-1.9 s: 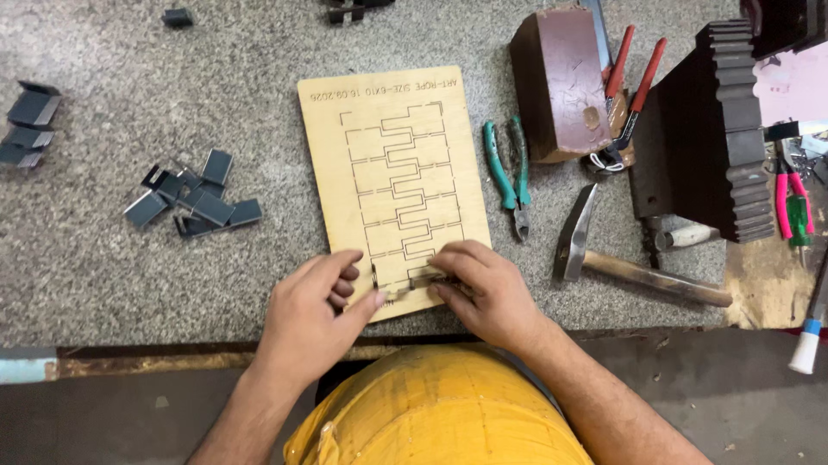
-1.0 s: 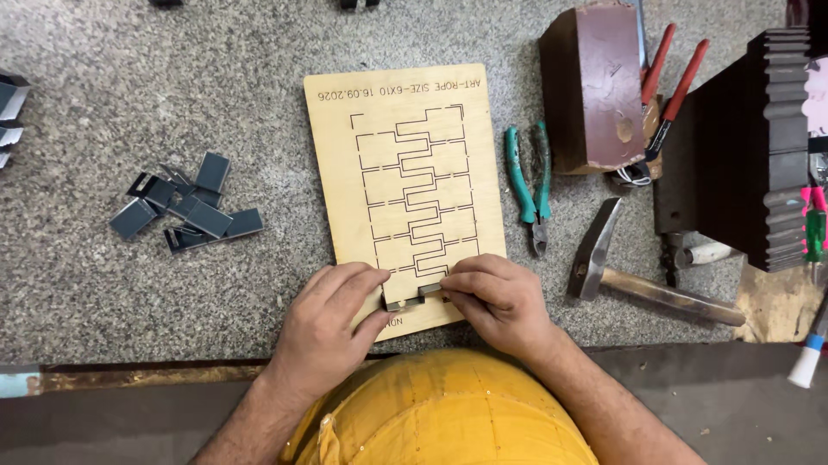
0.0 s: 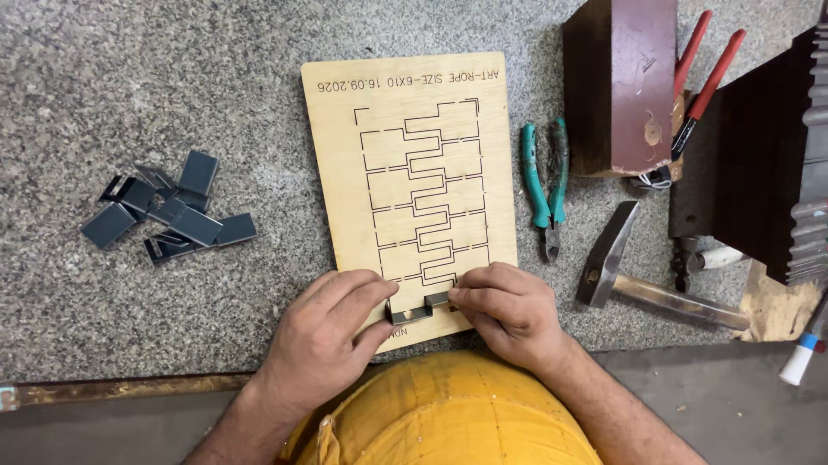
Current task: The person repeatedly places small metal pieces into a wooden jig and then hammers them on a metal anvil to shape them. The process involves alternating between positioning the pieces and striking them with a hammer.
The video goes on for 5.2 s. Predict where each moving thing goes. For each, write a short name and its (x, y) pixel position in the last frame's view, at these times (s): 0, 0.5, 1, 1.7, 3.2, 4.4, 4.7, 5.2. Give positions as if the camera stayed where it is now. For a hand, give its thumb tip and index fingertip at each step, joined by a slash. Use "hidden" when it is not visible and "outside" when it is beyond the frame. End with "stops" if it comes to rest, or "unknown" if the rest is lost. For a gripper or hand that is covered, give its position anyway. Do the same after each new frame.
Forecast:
bent steel rule strip: (420, 307) (423, 309) (422, 308) (423, 309) (600, 390) outside outside (800, 264)
wooden-handled hammer: (648, 291) (648, 291) (648, 291) (648, 291) (648, 291) (648, 291) (638, 313) (759, 381)
left hand: (390, 329)/(391, 286) (392, 331)/(391, 282) (387, 326)/(389, 288) (387, 327)/(391, 288) (588, 424)/(586, 401) outside outside (798, 257)/(798, 249)
right hand: (461, 305)/(454, 296) (462, 304)/(456, 298) (463, 305)/(458, 297) (463, 307)/(458, 299) (615, 379)/(615, 368) (823, 356)/(826, 333) (671, 345)/(685, 321) (720, 428)/(740, 391)

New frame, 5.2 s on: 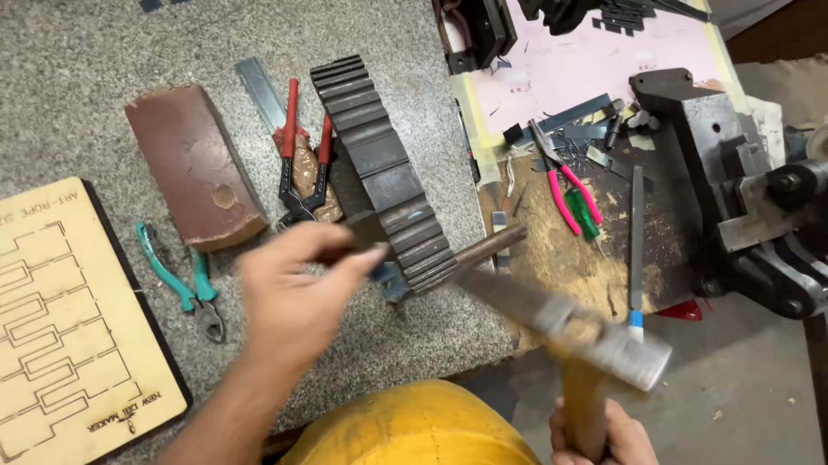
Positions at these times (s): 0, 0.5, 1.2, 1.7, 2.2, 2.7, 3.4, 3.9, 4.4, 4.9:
bent steel rule strip: (379, 254) (419, 245) (417, 243) (424, 243) (422, 247) (419, 241) (143, 378) outside (42, 464) (26, 463)
wooden-handled hammer: (578, 362) (540, 332) (520, 348) (536, 389) (511, 354) (529, 347) (356, 358) (347, 338) stops
left hand: (371, 249)/(366, 242) (411, 243)/(400, 241) (419, 226)/(412, 216) (420, 230)/(413, 223) (422, 235)/(413, 230) (412, 229)/(405, 226) (105, 367)/(117, 342) outside outside outside
right hand: (552, 435)/(571, 379) (549, 448)/(588, 395) (557, 457)/(565, 423) (570, 446)/(559, 442) (549, 459)/(565, 422) (565, 443)/(588, 408) (446, 408)/(407, 378) outside (82, 453)/(56, 443) (84, 436)/(43, 435)

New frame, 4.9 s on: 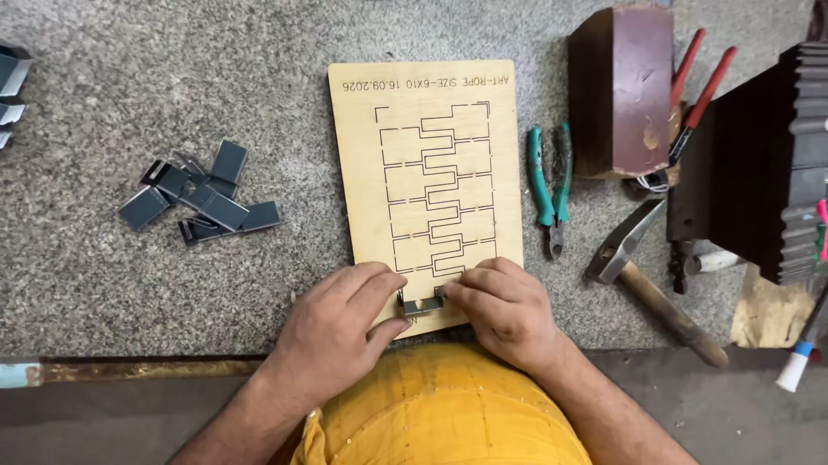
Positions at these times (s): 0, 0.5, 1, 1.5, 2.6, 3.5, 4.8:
bent steel rule strip: (422, 304) (424, 298) (422, 296) (427, 293) (428, 295) (441, 299) (772, 299)
wooden-handled hammer: (651, 294) (651, 294) (651, 294) (651, 294) (651, 294) (651, 294) (772, 384)
left hand: (404, 328)/(399, 279) (400, 317)/(398, 277) (398, 316)/(398, 276) (399, 315)/(400, 279) (401, 313)/(402, 279) (409, 318)/(392, 255) (764, 278)/(766, 265)
right hand: (464, 299)/(447, 286) (465, 297)/(445, 280) (461, 293)/(446, 278) (462, 290)/(460, 275) (452, 299)/(462, 277) (474, 303)/(482, 297) (728, 449)/(740, 421)

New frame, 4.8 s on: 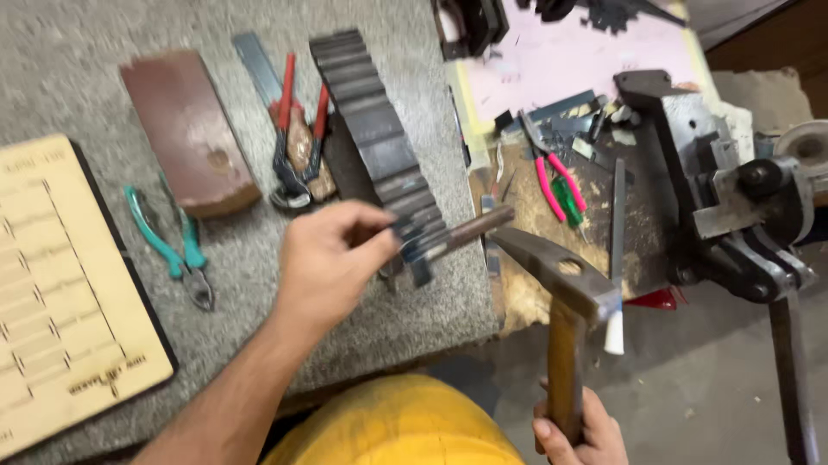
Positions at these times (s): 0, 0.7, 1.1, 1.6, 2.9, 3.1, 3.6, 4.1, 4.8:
bent steel rule strip: (414, 248) (428, 225) (429, 228) (428, 227) (94, 365) (68, 379) (41, 388) (49, 379) (41, 376)
wooden-handled hammer: (567, 323) (509, 311) (516, 312) (540, 346) (360, 312) (330, 287) (321, 286) stops
left hand: (390, 230)/(392, 216) (407, 212)/(406, 203) (410, 214)/(410, 207) (410, 214)/(412, 205) (57, 357)/(45, 336) (8, 391)/(11, 381) (19, 422)/outside (18, 410)/outside (5, 408)/outside
right hand: (540, 413)/(553, 375) (530, 430)/(558, 382) (534, 436)/(564, 390) (541, 422)/(534, 408) (424, 364)/(405, 338) (388, 352)/(364, 313) (99, 360)/(83, 350) (112, 353)/(89, 348) (109, 353)/(86, 345)

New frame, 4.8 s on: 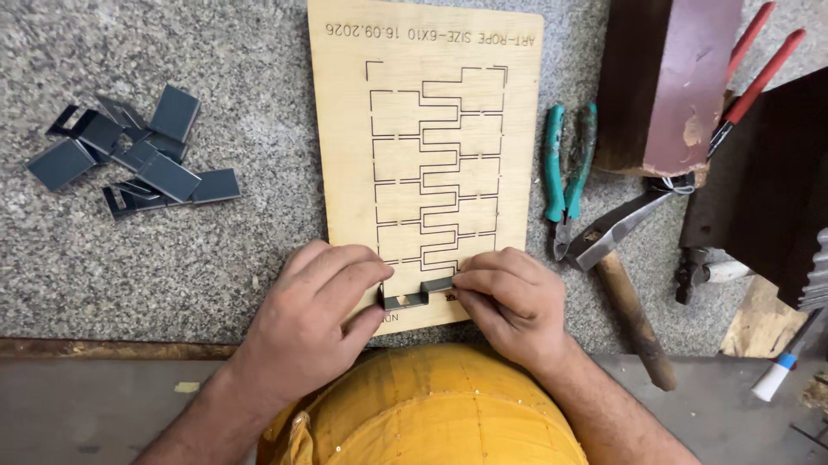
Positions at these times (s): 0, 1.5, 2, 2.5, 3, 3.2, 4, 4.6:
bent steel rule strip: (417, 293) (773, 328) (791, 306) (792, 301) (796, 302) (790, 304) (708, 329) (430, 327)
wooden-handled hammer: (622, 292) (759, 377) (774, 397) (781, 397) (750, 407) (768, 398) (706, 396) (640, 334)
left hand: (381, 312)/(385, 269) (764, 352)/(774, 321) (785, 325)/(797, 295) (789, 325)/(801, 289) (787, 324)/(797, 294) (783, 326)/(797, 294) (703, 352)/(720, 307) (403, 352)/(416, 303)
right hand: (459, 288)/(460, 279) (711, 462)/(731, 427) outside/(780, 448) outside outside/(705, 462) outside (689, 462)/(749, 452) (591, 405)/(615, 381)

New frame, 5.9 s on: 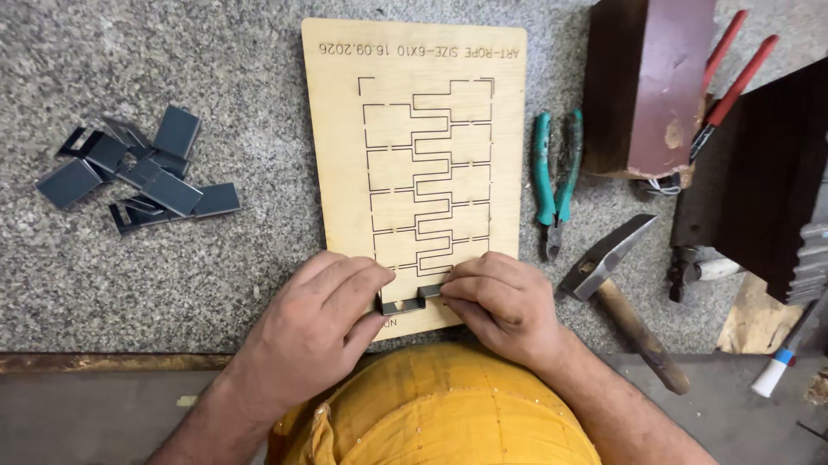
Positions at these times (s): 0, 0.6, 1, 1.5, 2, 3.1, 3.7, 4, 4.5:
bent steel rule strip: (411, 300) (421, 296) (431, 296) (419, 299) (405, 300) (407, 302) (329, 296) (328, 178) outside
left hand: (381, 322)/(386, 278) (399, 326)/(410, 295) (405, 324)/(404, 316) (406, 325)/(409, 308) (386, 326)/(379, 264) (384, 315)/(393, 259) (308, 326)/(298, 311) (312, 193)/(290, 180) outside
right hand: (448, 300)/(448, 288) (446, 302)/(443, 290) (471, 297)/(464, 259) (441, 303)/(433, 292) (443, 300)/(435, 290) (445, 303)/(441, 298) (425, 309)/(422, 286) (428, 308)/(428, 295) (436, 305)/(435, 292)

